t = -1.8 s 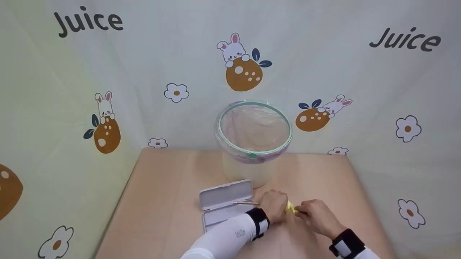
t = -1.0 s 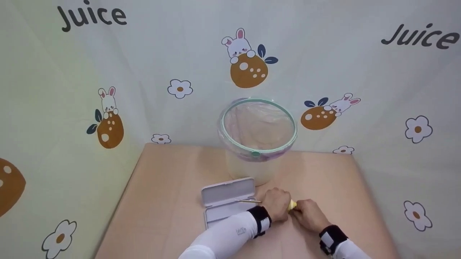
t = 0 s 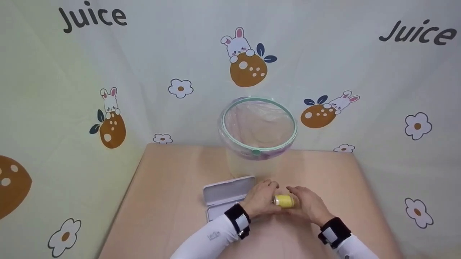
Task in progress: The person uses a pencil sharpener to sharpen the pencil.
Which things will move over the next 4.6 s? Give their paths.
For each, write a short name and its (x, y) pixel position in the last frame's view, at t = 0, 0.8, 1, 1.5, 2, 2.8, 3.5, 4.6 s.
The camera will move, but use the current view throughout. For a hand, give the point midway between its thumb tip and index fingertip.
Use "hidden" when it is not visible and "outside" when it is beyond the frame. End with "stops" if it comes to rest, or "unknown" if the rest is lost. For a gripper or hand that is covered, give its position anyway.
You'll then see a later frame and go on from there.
wooden pencil: (258, 201) (259, 203) (259, 204) (259, 204) (257, 204) (256, 204) (252, 205) (251, 189)
left hand: (278, 201) (270, 207) (271, 207) (269, 206) (268, 208) (269, 208) (264, 210) (253, 191)
right hand: (283, 202) (272, 206) stops

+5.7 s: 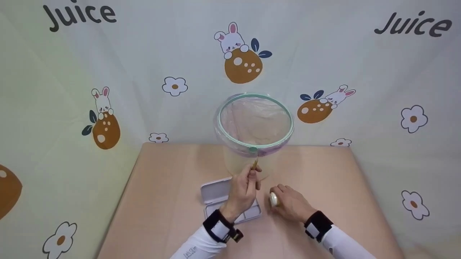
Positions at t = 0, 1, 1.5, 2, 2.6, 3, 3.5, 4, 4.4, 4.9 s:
wooden pencil: (253, 170) (253, 169) (238, 179) (231, 194) (231, 203) (231, 207) (225, 210) stops
yellow pencil sharpener: (276, 199) (276, 199) (275, 199) (275, 199) (275, 199) (275, 199) (276, 199) (277, 192) (276, 186) (276, 184)
left hand: (256, 174) (254, 173) (243, 182) (240, 195) (239, 204) (237, 207) (245, 198) (259, 199) (268, 197) (275, 193)
right hand: (268, 203) (269, 203) (269, 202) (268, 202) (268, 203) (269, 203) (271, 203) (272, 194) (272, 187) (271, 182)

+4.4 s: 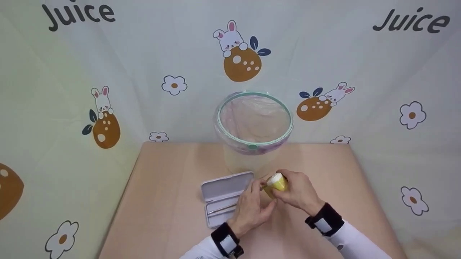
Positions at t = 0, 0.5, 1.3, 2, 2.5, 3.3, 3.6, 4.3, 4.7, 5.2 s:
yellow pencil sharpener: (277, 183) (276, 182) (262, 185) (258, 187) (261, 190) (260, 192) (259, 191) (249, 186) stops
translucent yellow shavings drawer: (269, 190) (269, 189) hidden hidden hidden hidden hidden (273, 189) (277, 177) (280, 165)
left hand: (269, 194) (275, 191) (265, 185) (262, 189) (265, 195) (263, 197) (262, 196) (252, 190) stops
right hand: (272, 185) (271, 179) (266, 185) (262, 194) (264, 200) (264, 203) (263, 200) (274, 191) (278, 181) (282, 169)

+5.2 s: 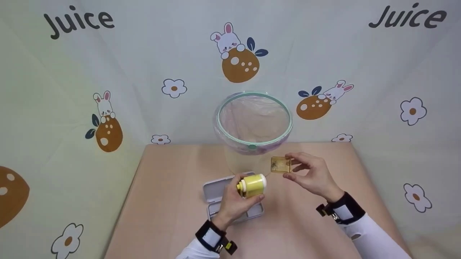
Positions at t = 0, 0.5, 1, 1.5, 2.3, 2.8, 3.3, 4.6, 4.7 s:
yellow pencil sharpener: (252, 186) (254, 188) (254, 189) (254, 190) (254, 190) (255, 192) (257, 192) stops
translucent yellow shavings drawer: (280, 165) (285, 148) (285, 143) (283, 125) (277, 118) (272, 120) (268, 121) hidden hidden
left hand: (256, 189) (257, 192) (256, 193) (256, 194) (256, 196) (257, 197) stops
right hand: (282, 168) (285, 150) (286, 146) (284, 128) (278, 120) (272, 121) (268, 120) (264, 127) (264, 127)

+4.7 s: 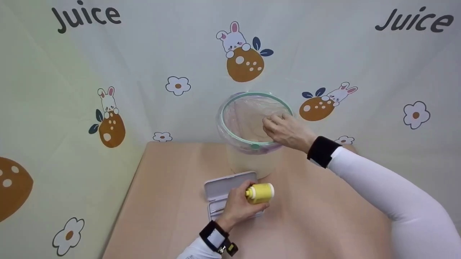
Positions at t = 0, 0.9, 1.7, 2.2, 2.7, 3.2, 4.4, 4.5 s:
yellow pencil sharpener: (260, 193) (260, 191) (258, 190) (256, 188) (252, 182) (255, 183) (264, 189) (265, 189)
translucent yellow shavings drawer: hidden (278, 121) (283, 129) (287, 140) (285, 172) (275, 187) hidden hidden
right hand: (267, 127) (278, 123) (285, 133) (289, 145) (285, 174) (275, 186) (270, 195) (270, 195)

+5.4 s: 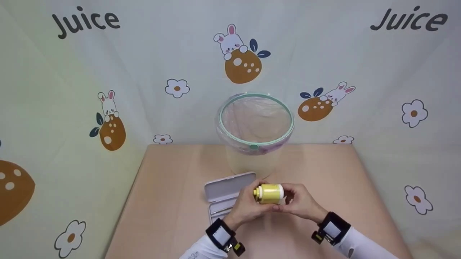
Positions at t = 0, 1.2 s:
yellow pencil sharpener: (269, 194) (281, 196)
right hand: (269, 202) (281, 201)

